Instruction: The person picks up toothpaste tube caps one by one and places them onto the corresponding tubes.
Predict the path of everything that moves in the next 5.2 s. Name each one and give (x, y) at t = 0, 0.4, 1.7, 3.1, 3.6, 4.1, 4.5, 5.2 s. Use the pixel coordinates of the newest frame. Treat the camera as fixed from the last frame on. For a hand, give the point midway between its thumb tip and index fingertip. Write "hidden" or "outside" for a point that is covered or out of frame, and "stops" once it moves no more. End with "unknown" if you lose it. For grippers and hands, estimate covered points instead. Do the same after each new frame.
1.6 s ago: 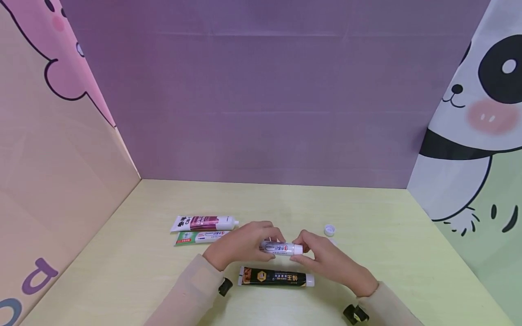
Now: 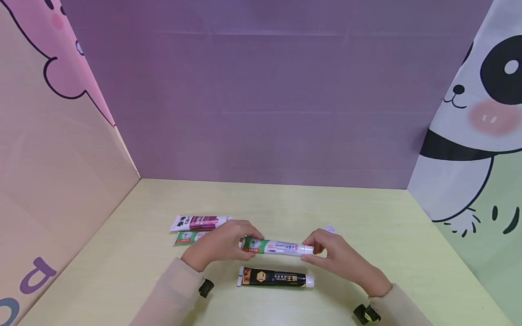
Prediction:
green and white toothpaste tube: (275, 247) (275, 251) (275, 259) stops
green and white toothpaste tube: (194, 237) (194, 237) (194, 237) (214, 237) (209, 236) (208, 238) (208, 238) (212, 242)
small white toothpaste cap: (309, 250) (307, 252) (307, 260) stops
left hand: (252, 245) (252, 249) (253, 256) (218, 236) (209, 235) (207, 236) (208, 238) (212, 240)
right hand: (296, 253) (294, 255) (294, 261) (307, 246) (314, 243) (319, 241) stops

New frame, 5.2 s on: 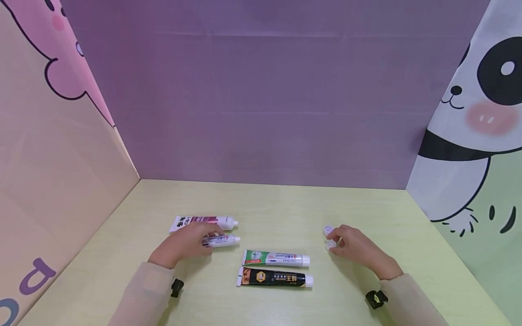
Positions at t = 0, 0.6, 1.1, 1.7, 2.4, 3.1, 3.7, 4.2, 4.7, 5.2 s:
green and white toothpaste tube: (212, 242) (219, 240) (226, 238) (238, 238) (254, 240) (263, 243) (268, 244) stops
small white toothpaste cap: (331, 244) (333, 244) (328, 244) (319, 243) (310, 243) (304, 244) (298, 244) stops
left hand: (211, 240) (217, 239) (226, 237) (237, 237) (254, 240) (262, 242) (266, 243) stops
right hand: (320, 244) (322, 244) (316, 243) (309, 242) (300, 244) (295, 244) (291, 244) (288, 241) (288, 233) (290, 243)

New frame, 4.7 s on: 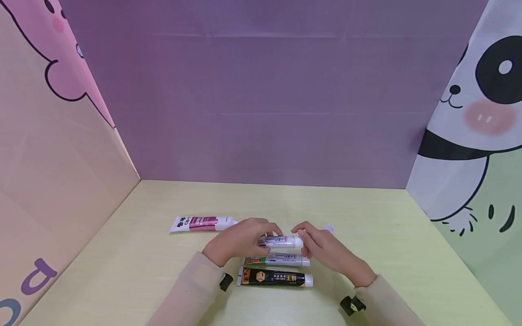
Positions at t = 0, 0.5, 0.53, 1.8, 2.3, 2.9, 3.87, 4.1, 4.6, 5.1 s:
right hand: (288, 232) (289, 243) (290, 243) (293, 244) (289, 236) (293, 244) (290, 244) (292, 245) (287, 241) (288, 247)

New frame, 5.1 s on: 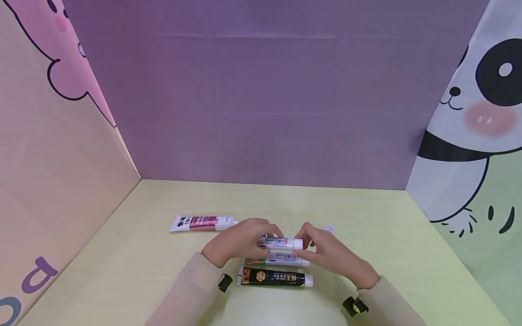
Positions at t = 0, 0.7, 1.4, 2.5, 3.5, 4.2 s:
small white toothpaste cap: (299, 244) (302, 238) (306, 235) (303, 244) stops
left hand: (267, 243) (262, 237) (253, 233) (254, 240) (240, 224) (213, 224)
right hand: (288, 246) (292, 241) (295, 237) (293, 244) (298, 240) (307, 236)

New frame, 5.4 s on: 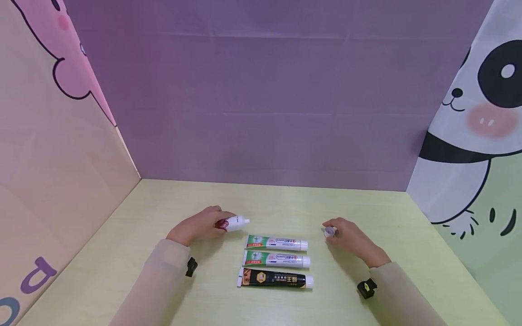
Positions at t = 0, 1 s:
magenta and white toothpaste tube: (223, 225) (242, 226)
left hand: (224, 224) (244, 226)

